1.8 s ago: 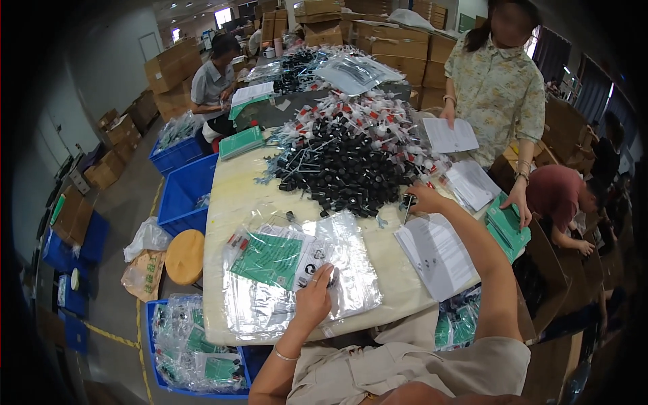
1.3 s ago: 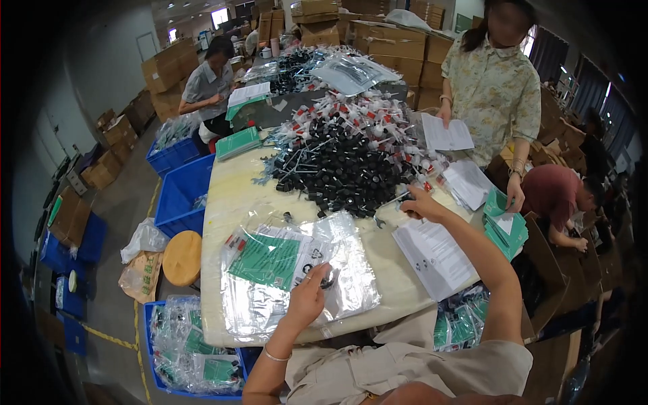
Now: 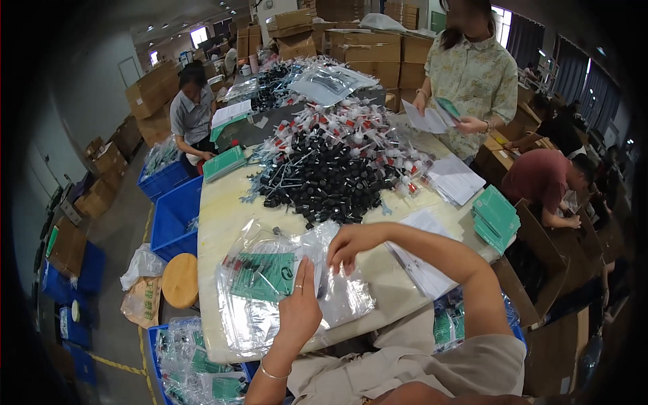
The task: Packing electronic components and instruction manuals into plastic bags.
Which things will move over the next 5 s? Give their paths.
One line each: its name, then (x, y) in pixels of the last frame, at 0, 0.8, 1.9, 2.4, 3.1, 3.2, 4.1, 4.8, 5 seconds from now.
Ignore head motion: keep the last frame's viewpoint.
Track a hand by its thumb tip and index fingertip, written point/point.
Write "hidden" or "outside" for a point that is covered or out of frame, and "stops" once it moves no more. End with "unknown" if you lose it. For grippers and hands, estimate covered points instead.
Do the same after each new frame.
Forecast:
clear plastic bag with green manual and parts: (271, 268) (271, 267) (265, 267) (270, 267) (234, 212) (228, 206) (528, 312) (514, 343) (484, 336)
small red and white glue tube: hidden (406, 188) (396, 184) (307, 249) hidden hidden hidden hidden hidden
left hand: (307, 299)/(306, 264) (316, 302)/(317, 275) (299, 290)/(298, 257) (325, 280)/(323, 246) (209, 217)/(230, 167) (211, 210)/(233, 156) (411, 270)/(429, 259) (357, 270)/(367, 261) (349, 278)/(359, 266)
right hand: (337, 263)/(333, 268) (402, 179)/(399, 173) (404, 173)/(401, 174) (315, 252)/(311, 255) (316, 242)/(323, 237) (319, 240)/(327, 235) (537, 292)/(534, 289) (474, 380)/(479, 374) (451, 371)/(469, 362)

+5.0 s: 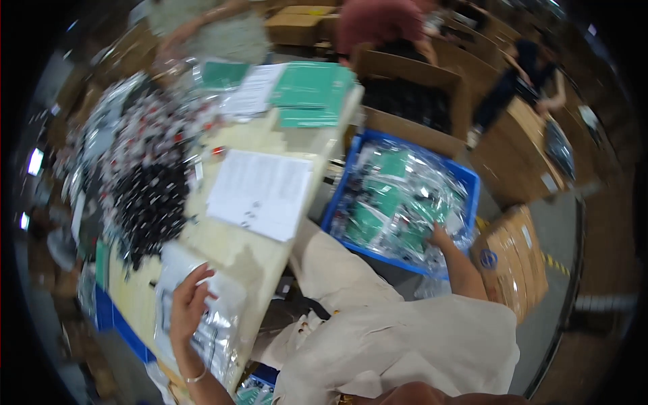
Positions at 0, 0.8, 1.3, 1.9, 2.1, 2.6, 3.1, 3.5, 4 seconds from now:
clear plastic bag: (206, 319) (206, 319) (197, 309) stops
left hand: (209, 279)/(211, 259) (219, 275)/(207, 281) (204, 293)/(201, 292) (200, 316)/(200, 309) (199, 314)/(204, 313) (191, 326)/(187, 318) (174, 333)/(152, 308) (191, 307)/(180, 278) (194, 298)/(191, 284)
right hand: (430, 239)/(441, 218) (345, 205)/(337, 203) (201, 285)/(202, 279) (191, 316)/(202, 312) (192, 317)/(204, 314) (187, 319)/(201, 320) (221, 295)/(228, 287) (302, 214)/(299, 198) (300, 200)/(297, 194)

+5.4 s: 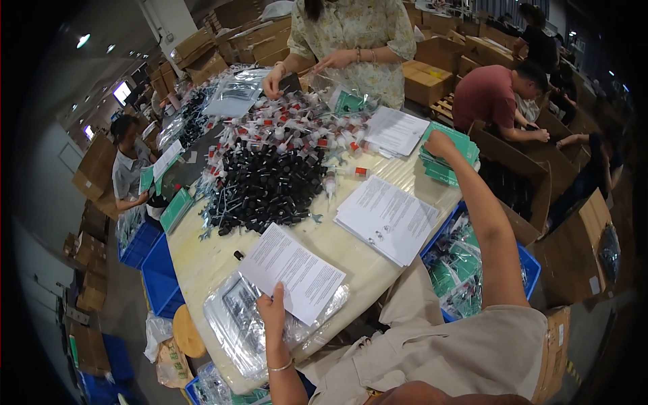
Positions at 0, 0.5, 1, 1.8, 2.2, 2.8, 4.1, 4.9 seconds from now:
clear plastic bag: (258, 314) (254, 317) (248, 325) outside outside (237, 387) (238, 330) (241, 332)
white instruction sheet: (292, 273) (285, 280) (279, 296) (249, 349) (231, 377) hidden (248, 326) (252, 327)
green manual card: (449, 145) (281, 242) (250, 296) (226, 366) (212, 390) (232, 389) (215, 346) (219, 344)
left hand: (278, 285)/(283, 291) (266, 284)/(279, 289) (252, 301)/(263, 296) outside outside (266, 396)/(235, 369) (270, 315)/(256, 286) (279, 311)/(267, 286)
right hand: (422, 146)/(429, 141) (314, 264)/(310, 260) (303, 276)/(295, 260) (252, 320)/(259, 321) (232, 358)/(245, 362) (253, 365)/(262, 367) (308, 202)/(304, 197) (317, 217)/(317, 211)

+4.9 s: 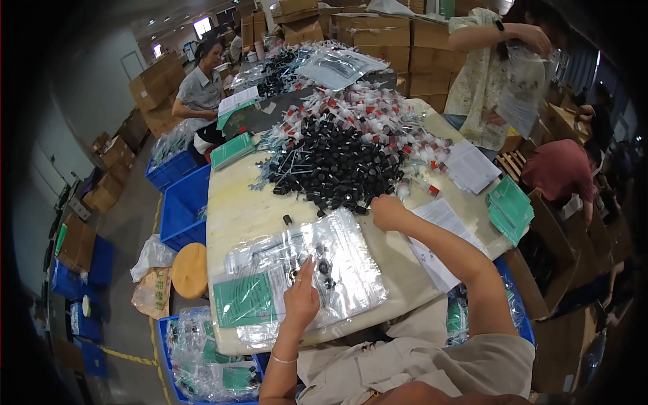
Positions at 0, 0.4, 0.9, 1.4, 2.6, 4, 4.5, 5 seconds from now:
white instruction sheet: (278, 294) (276, 293) (276, 286) hidden hidden (291, 287) stops
green manual card: (244, 300) (242, 300) (242, 299) (238, 301) (256, 296) stops
small wrench and black parts: (374, 208) (415, 189) (406, 184) (386, 179) hidden (255, 296) stops
left hand: (309, 288)/(312, 260) (306, 288)/(308, 260) (300, 284)/(303, 256) (281, 271)/(281, 237) (312, 284)/(308, 252) (316, 286)/(319, 261) stops
right hand: (379, 214)/(381, 209) (420, 197)/(420, 193) (413, 187)/(411, 184) (381, 174)/(384, 182) (375, 217)/(371, 215) (402, 154)/(404, 149) (407, 154)/(408, 148) (403, 171)/(401, 157)

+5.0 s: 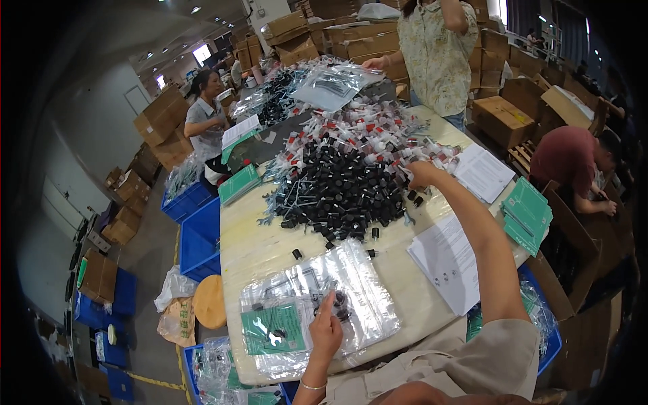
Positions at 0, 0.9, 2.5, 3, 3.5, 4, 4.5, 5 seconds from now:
clear plastic bag: (288, 324) (268, 342) (382, 360) (569, 342) (548, 348) (527, 324) (534, 336) (534, 336)
white instruction sheet: (305, 322) (303, 320) hidden (547, 349) hidden hidden hidden hidden
green manual card: (272, 330) (271, 330) hidden (560, 337) (530, 357) (518, 311) hidden hidden
left hand: (330, 317)/(332, 294) (330, 314)/(327, 289) (302, 348)/(341, 242) (478, 299)/(496, 272) (446, 295)/(458, 282) (398, 313)/(409, 299) (374, 309)/(352, 295) (364, 297)/(352, 293)
right hand: (411, 187)/(408, 173) (408, 188)/(416, 178) (415, 346)/(419, 328) (575, 309)/(571, 305) (570, 339)/(569, 338) (500, 355)/(504, 350) (489, 338)/(488, 333) (447, 335)/(438, 328)

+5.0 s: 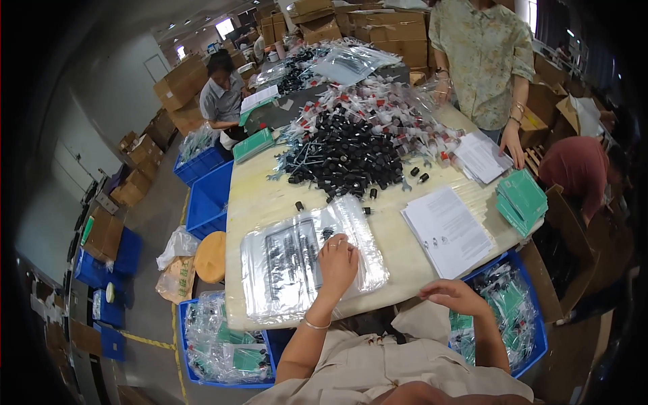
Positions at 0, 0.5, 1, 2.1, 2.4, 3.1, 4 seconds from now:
clear plastic bag: (312, 258) (313, 258) (319, 251) (319, 247) (319, 245) (322, 247) (317, 254)
left hand: (358, 252)/(348, 247) (358, 255)/(352, 243) (333, 246)/(328, 238) (294, 250)/(295, 248) (290, 251)/(287, 232) (260, 264)/(273, 254) (303, 264)/(320, 237)
right hand: (433, 299)/(424, 291) (354, 235)/(355, 237) (322, 245)/(329, 250) (310, 248)/(315, 258) (302, 256)/(310, 267) (288, 277)/(294, 264) (449, 259)/(454, 244)

